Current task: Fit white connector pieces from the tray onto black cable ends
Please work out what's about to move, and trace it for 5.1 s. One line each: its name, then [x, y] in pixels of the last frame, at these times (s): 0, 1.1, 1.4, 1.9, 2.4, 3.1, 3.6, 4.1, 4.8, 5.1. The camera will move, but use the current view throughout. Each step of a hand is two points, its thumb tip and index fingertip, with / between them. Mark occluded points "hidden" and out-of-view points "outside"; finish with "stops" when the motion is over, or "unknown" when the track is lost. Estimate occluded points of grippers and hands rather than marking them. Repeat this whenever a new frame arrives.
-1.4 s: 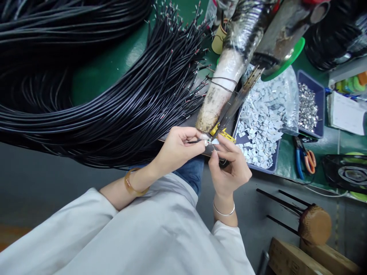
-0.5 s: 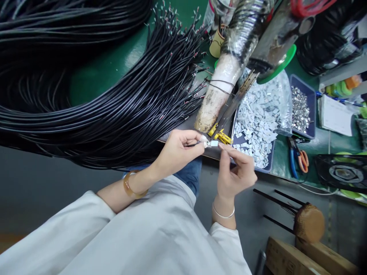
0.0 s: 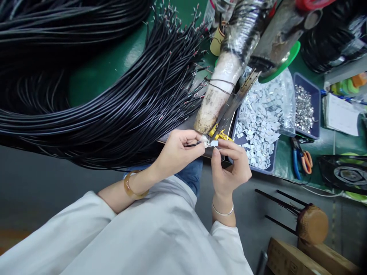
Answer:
black cable: hidden hidden [183, 125] [186, 193] [185, 155] [181, 167] [174, 182] [189, 151] [191, 154] [189, 155]
white connector piece: hidden hidden hidden hidden hidden [243, 157] [254, 158] [240, 159] [211, 151] [207, 151]
left hand: [207, 146]/[207, 149] [182, 130]/[185, 128] [179, 128]/[182, 130] [194, 201]/[200, 203] [202, 160]/[200, 161] [195, 175]/[206, 165] [179, 185]/[171, 192] [202, 159]/[202, 155] [212, 158]/[199, 166] [213, 160]/[197, 167]
right hand: [214, 149]/[217, 151] [243, 164]/[244, 168] [263, 156]/[263, 163] [245, 147]/[246, 151] [250, 145]/[247, 146] [245, 162]/[248, 165] [260, 163]/[261, 165] [244, 165]/[246, 168] [212, 158]/[210, 156] [208, 159]/[206, 158]

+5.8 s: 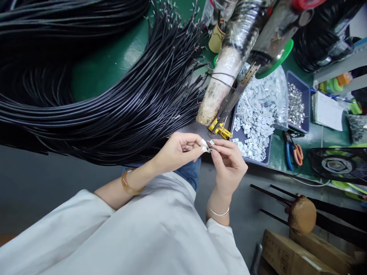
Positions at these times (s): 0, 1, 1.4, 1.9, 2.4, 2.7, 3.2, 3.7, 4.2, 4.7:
black cable: [192, 146] [191, 139] [193, 138] [195, 133] [194, 134] [196, 136] [195, 134] [194, 138] [195, 136] [195, 154]
white connector piece: [212, 142] [214, 140] [215, 138] [216, 133] [215, 135] [216, 137] [217, 134] [216, 138] [216, 135] [213, 159]
left hand: [207, 152]/[205, 153] [208, 144]/[209, 146] [209, 142]/[211, 143] [211, 137]/[212, 137] [209, 139]/[211, 139] [211, 140]/[212, 139] [211, 138]/[211, 136] [209, 140]/[209, 142] [210, 139]/[210, 142] [208, 151]/[208, 155]
right hand: [213, 150]/[212, 146] [219, 149]/[220, 149] [215, 151]/[214, 150] [212, 143]/[212, 144] [225, 147]/[226, 147] [225, 148]/[228, 145] [212, 144]/[213, 141] [224, 148]/[227, 146] [213, 143]/[214, 143] [234, 149]/[237, 150]

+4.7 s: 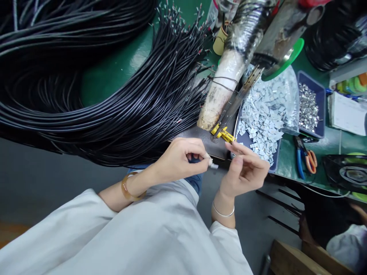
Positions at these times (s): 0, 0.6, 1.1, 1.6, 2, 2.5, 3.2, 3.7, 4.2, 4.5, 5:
black cable: hidden [178, 104] [168, 113] [171, 180] [202, 184] [192, 147] [194, 151] [191, 145] [194, 141] stops
white connector piece: hidden hidden hidden hidden hidden [213, 148] [207, 147] [213, 148] [214, 142] stops
left hand: [209, 157]/[209, 161] [178, 109]/[182, 104] [172, 119]/[175, 108] [182, 187]/[196, 191] [209, 190]/[208, 198] [207, 154]/[200, 159] [213, 162]/[203, 168] [210, 152]/[208, 153] [210, 146]/[210, 149] [210, 142]/[212, 143] [210, 143]/[213, 144]
right hand: [236, 155]/[239, 157] [261, 164]/[265, 160] [242, 143]/[243, 148] [245, 143]/[244, 146] [257, 142]/[256, 146] [215, 153]/[213, 154] [209, 154]/[207, 155] [217, 160]/[215, 156] [212, 154]/[213, 156] [214, 150]/[215, 151] [214, 153]/[216, 155]

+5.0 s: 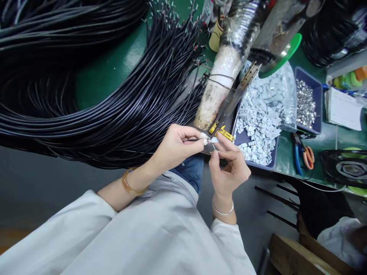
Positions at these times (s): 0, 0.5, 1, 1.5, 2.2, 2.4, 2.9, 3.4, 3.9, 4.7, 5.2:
black cable: [193, 139] [193, 139] [193, 140] [193, 147] hidden hidden hidden hidden hidden hidden hidden
white connector piece: [214, 140] [214, 139] [214, 140] [214, 149] hidden hidden hidden hidden hidden hidden hidden
black cable: hidden hidden hidden hidden hidden hidden [168, 124] [104, 115] [231, 182] [192, 149] [193, 153]
white connector piece: hidden hidden hidden hidden hidden hidden hidden hidden [257, 144] [209, 147] [209, 148]
left hand: [208, 143]/[211, 143] [207, 142]/[210, 144] [208, 143]/[209, 145] [205, 152]/[208, 157] [161, 130]/[169, 112] [164, 125]/[169, 110] [167, 127]/[171, 128] [116, 116]/[118, 119] [232, 184]/[237, 188] [215, 156]/[202, 161] [215, 156]/[198, 168]
right hand: [212, 152]/[214, 155] [212, 148]/[213, 147] [211, 147]/[213, 147] [221, 153]/[225, 154] [275, 171]/[289, 168] [257, 145]/[259, 146] [253, 135]/[252, 138] [265, 135]/[265, 141] [261, 145]/[261, 151] [211, 153]/[210, 152] [212, 155]/[210, 154]

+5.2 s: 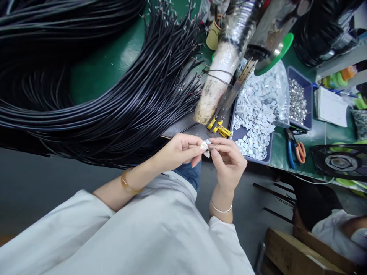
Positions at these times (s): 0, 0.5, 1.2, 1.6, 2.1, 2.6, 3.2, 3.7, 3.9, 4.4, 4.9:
black cable: [193, 147] [192, 146] [191, 144] [190, 140] [192, 134] [192, 134] [192, 135] [191, 135] [193, 135] [192, 136] [183, 147]
white connector piece: [208, 142] [209, 143] [221, 142] [214, 138] [214, 134] [214, 135] [212, 135] [212, 135] [214, 135] [212, 136] [208, 147]
left hand: [215, 149]/[198, 162] [212, 150]/[201, 157] [211, 149]/[208, 150] [210, 142]/[207, 145] [209, 135]/[208, 139] [207, 136]/[209, 139] [206, 136]/[209, 138] [205, 137]/[209, 139] stops
right hand: [211, 149]/[209, 148] [211, 149]/[210, 148] [224, 153]/[222, 149] [217, 151]/[217, 150] [210, 146]/[211, 151] [211, 148]/[213, 151] [211, 146]/[212, 147] [211, 144]/[214, 144] [211, 141]/[212, 140] [210, 145]/[213, 147] [250, 138]/[249, 142]

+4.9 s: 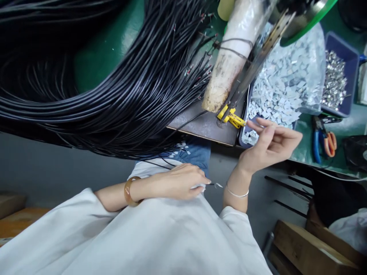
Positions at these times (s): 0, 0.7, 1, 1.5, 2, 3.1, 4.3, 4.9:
black cable: [190, 138] [184, 146] [191, 151] [196, 153] [198, 152] hidden hidden hidden
white connector piece: [217, 139] [213, 149] [211, 152] [214, 154] [217, 159] hidden hidden hidden
black cable: hidden hidden hidden hidden hidden [196, 146] [197, 139] [203, 143]
white connector piece: hidden hidden hidden hidden hidden [261, 135] [224, 133] [225, 135]
right hand: [270, 127]/[268, 132] [267, 128]/[265, 133] [264, 129]/[262, 131] [301, 158]/[298, 153] [270, 127]/[272, 131] [269, 127]/[274, 136] [223, 139]/[222, 138] [224, 145]/[223, 147]

